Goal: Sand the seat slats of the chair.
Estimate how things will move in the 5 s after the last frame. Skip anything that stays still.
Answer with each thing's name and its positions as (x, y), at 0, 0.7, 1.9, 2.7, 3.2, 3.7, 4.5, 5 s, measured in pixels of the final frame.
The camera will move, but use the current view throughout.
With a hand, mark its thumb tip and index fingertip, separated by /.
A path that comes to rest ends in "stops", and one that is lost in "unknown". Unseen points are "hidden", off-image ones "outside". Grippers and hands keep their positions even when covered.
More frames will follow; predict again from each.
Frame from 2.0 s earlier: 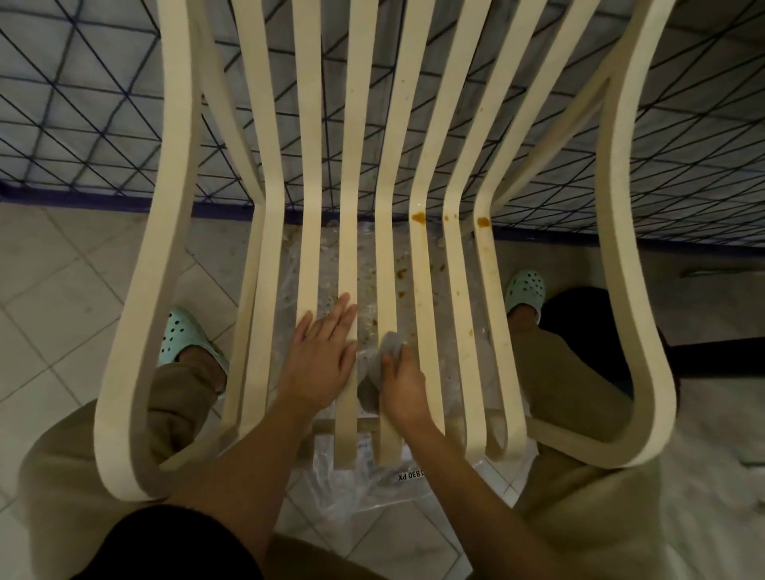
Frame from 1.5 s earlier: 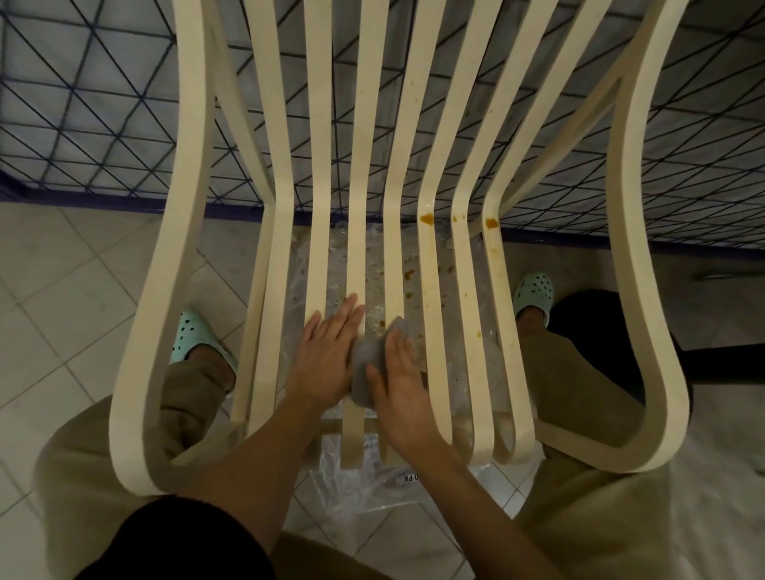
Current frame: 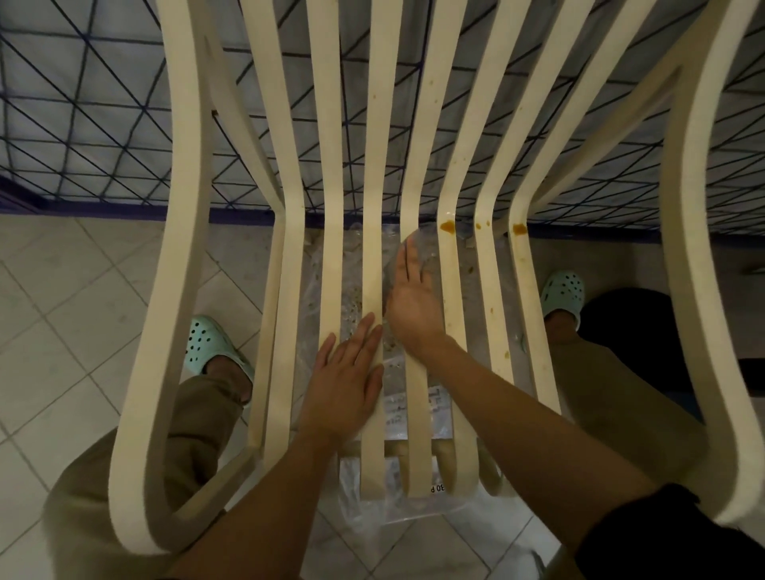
small gray sanding pad: (396, 265) (413, 372) (397, 244) (411, 366) (408, 436) (458, 447) (430, 393) (431, 350)
left hand: (376, 364)/(373, 326) (376, 361)/(373, 324) (373, 361)/(371, 327) (378, 365)/(375, 327) (390, 407)/(370, 349) (386, 420)/(368, 348) (408, 363)/(406, 326) (409, 342)/(406, 307)
right hand: (399, 292)/(406, 242) (391, 424)/(406, 370) (396, 270)/(404, 222) (397, 412)/(413, 354) (406, 479)/(416, 416) (480, 453)/(471, 405) (421, 436)/(446, 381) (430, 378)/(449, 325)

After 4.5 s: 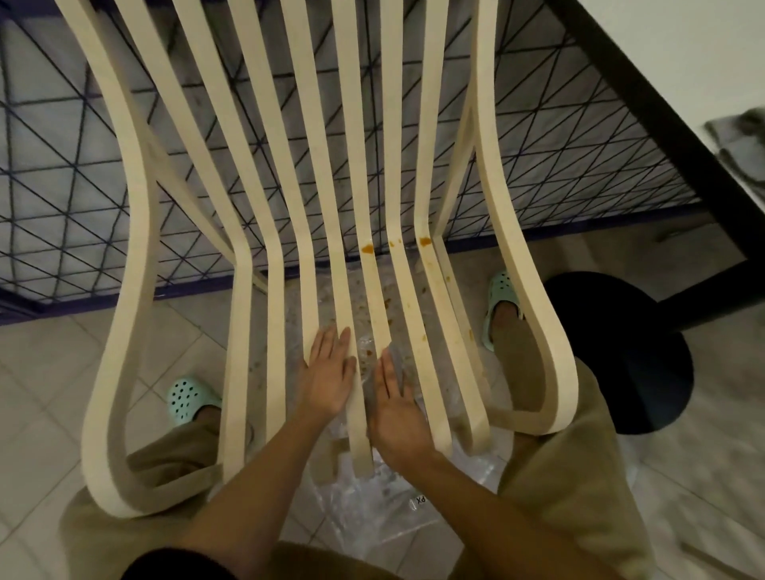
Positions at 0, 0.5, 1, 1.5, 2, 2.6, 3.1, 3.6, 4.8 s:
small gray sanding pad: (372, 373) (368, 340) (366, 286) (355, 258) (365, 319) (377, 263) (371, 297) (366, 313) (379, 304)
left hand: (349, 353)/(344, 325) (347, 336)/(342, 311) stops
right hand: (371, 411)/(382, 361) (373, 365)/(378, 316) (366, 310)/(369, 267) (356, 283)/(360, 243) (363, 336)/(371, 295) (374, 260)/(377, 240) (385, 306)/(377, 295) (373, 315)/(372, 314) (376, 315)/(383, 310)

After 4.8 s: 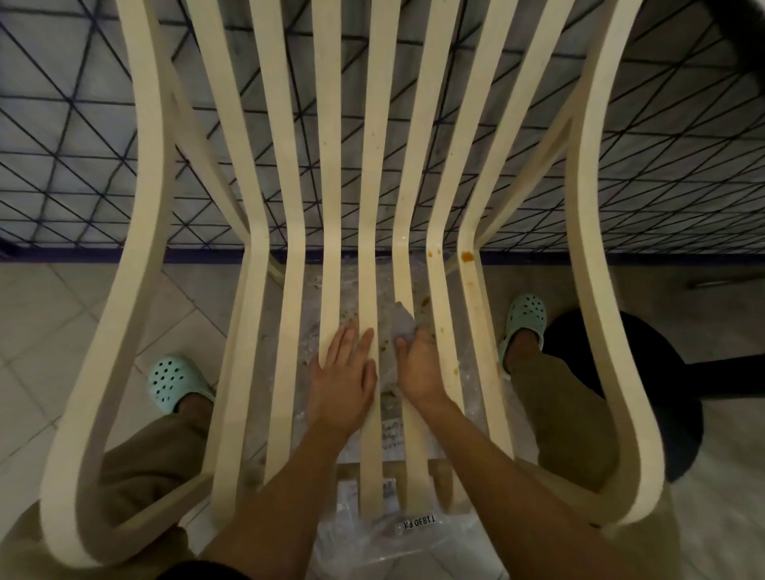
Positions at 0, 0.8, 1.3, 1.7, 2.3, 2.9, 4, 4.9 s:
small gray sanding pad: (404, 324) (400, 239) (403, 267) (408, 341) (413, 432) (434, 447) (427, 416) (434, 388)
left hand: (370, 358)/(367, 329) (367, 358)/(363, 325) (367, 358)/(364, 326) (367, 358)/(362, 329) (378, 426)/(366, 383) (380, 445)/(366, 398) (396, 428)/(396, 380) (415, 378)/(414, 342)
right hand: (400, 337)/(407, 330) (395, 247)/(401, 249) (396, 278)/(398, 279) (402, 356)/(403, 358) (406, 453)/(415, 431) (442, 456)/(447, 431) (445, 433)/(431, 390) (445, 402)/(458, 360)

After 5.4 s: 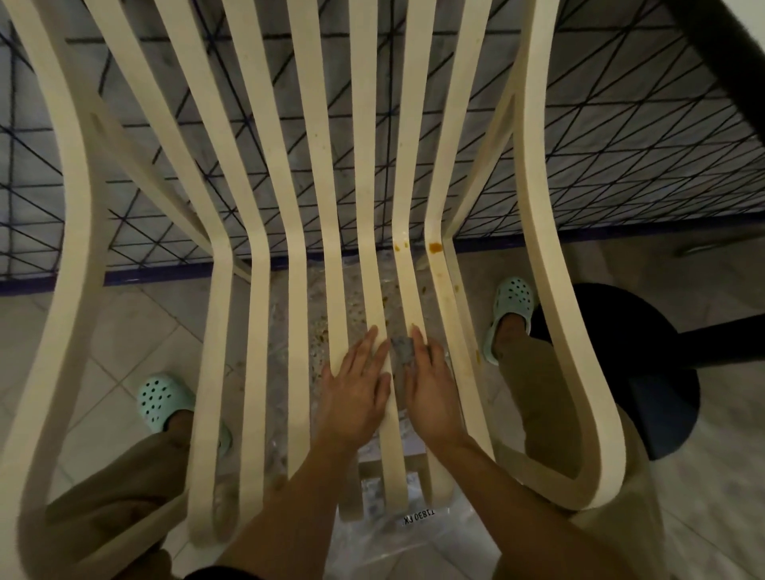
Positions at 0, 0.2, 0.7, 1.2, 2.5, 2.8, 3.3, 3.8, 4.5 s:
small gray sanding pad: (404, 353) (402, 342) (399, 311) (394, 287) (414, 399) (419, 428) (404, 376) (405, 299) (398, 232)
left hand: (386, 372)/(386, 339) (385, 371)/(383, 339) (384, 372)/(382, 338) (385, 372)/(381, 337) (397, 387)/(384, 346) (395, 392)/(382, 350) (387, 357)/(382, 324) (385, 345)/(380, 316) (384, 343)/(378, 314)
right hand: (407, 363)/(418, 325) (406, 349)/(411, 316) (402, 315)/(398, 294) (396, 285)/(393, 272) (411, 406)/(405, 386) (413, 441)/(408, 417) (410, 384)/(426, 342) (395, 304)/(421, 282) (385, 238)/(410, 228)

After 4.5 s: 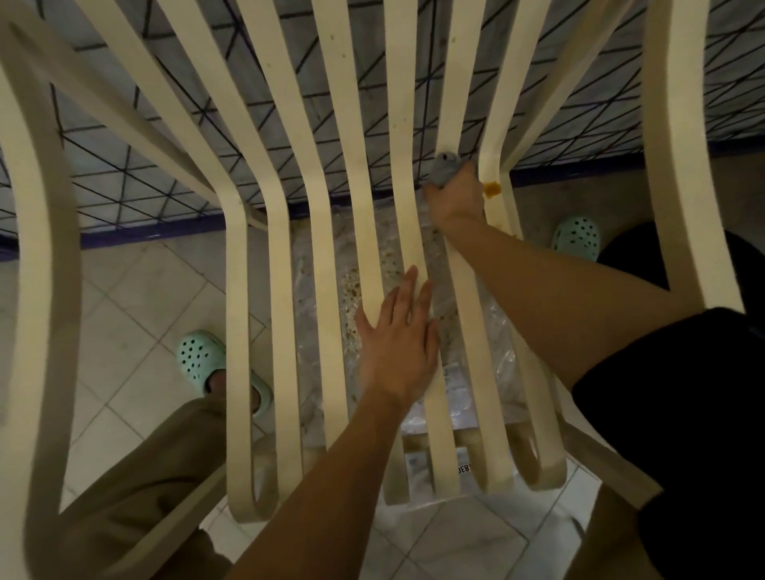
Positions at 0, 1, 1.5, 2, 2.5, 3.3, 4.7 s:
small gray sanding pad: (443, 170) (449, 280) (453, 415) (448, 403) (447, 314) (436, 181) (459, 441)
left hand: (430, 315)/(421, 279) (447, 350)/(421, 288) (430, 392)/(405, 331) (430, 387)/(407, 337) (425, 375)/(406, 325) (424, 353)/(402, 305) (434, 418)/(411, 362)
right hand: (427, 179)/(459, 163) (450, 296)/(467, 280) (442, 429)/(466, 396) (452, 415)/(464, 390) (448, 321)/(452, 317) (440, 190)/(440, 199) (474, 450)/(473, 441)

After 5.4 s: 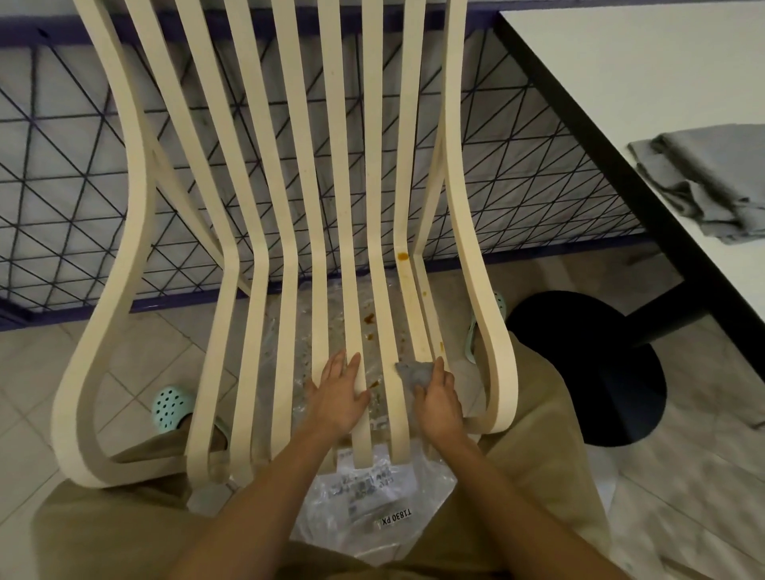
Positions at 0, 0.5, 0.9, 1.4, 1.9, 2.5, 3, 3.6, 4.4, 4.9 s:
small gray sanding pad: (414, 374) (416, 361) (415, 343) (410, 317) (405, 277) (400, 247) (404, 254) (423, 329) (432, 367) (423, 327)
left hand: (370, 387)/(355, 350) (375, 362)/(361, 327) (374, 341)/(355, 307) (369, 331)/(353, 294) (371, 333)/(354, 289) (366, 339)/(352, 291) (364, 342)/(352, 290) (367, 345)/(356, 295) (368, 382)/(362, 330) (371, 331)/(356, 299)
right hand: (420, 383)/(439, 358) (414, 361)/(428, 364) (413, 343)/(427, 344) (407, 317)/(421, 319) (401, 278)/(414, 284) (395, 248)/(408, 250) (400, 251)/(404, 258) (419, 330)/(419, 341) (427, 364)/(426, 371) (421, 326)/(423, 338)

